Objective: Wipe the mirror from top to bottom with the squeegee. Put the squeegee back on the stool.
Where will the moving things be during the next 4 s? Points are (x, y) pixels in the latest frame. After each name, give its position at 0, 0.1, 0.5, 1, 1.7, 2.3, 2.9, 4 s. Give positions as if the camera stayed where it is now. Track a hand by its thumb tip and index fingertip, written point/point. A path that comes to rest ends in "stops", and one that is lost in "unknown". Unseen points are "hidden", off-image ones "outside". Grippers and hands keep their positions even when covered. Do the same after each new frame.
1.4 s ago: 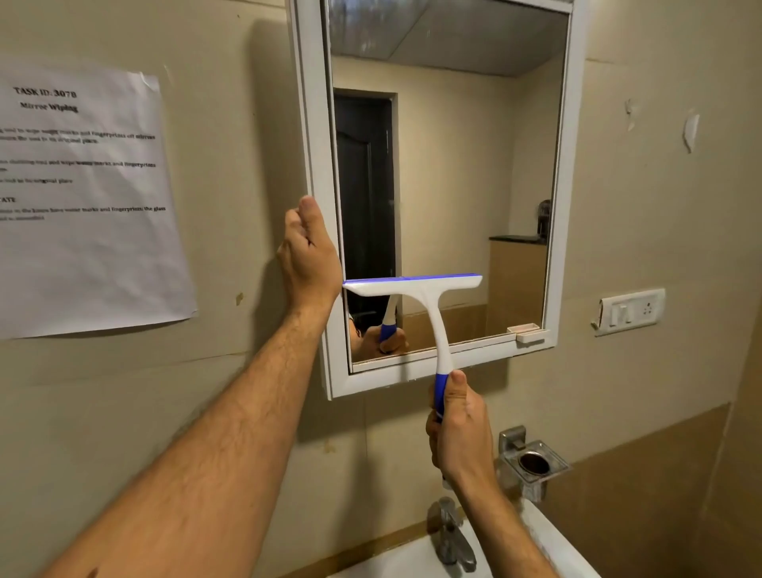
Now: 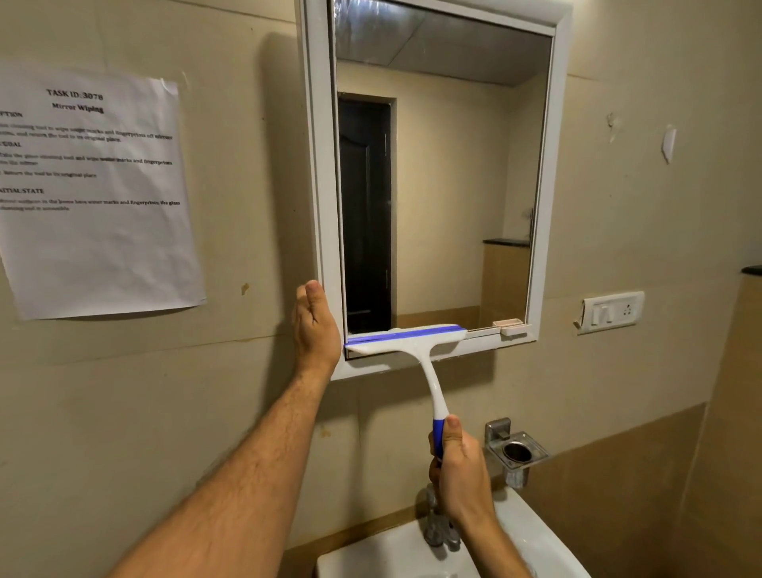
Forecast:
white squeegee with blue grip: (432, 381) (434, 385) (436, 361) (364, 385) outside outside outside outside
left hand: (311, 285)/(302, 280) (312, 291)/(306, 287) (307, 324)/(310, 324) (235, 402)/(244, 396) outside outside outside outside
right hand: (450, 413)/(433, 451) (453, 417)/(437, 455) (454, 395)/(434, 430) (379, 417)/(353, 453) outside outside outside outside

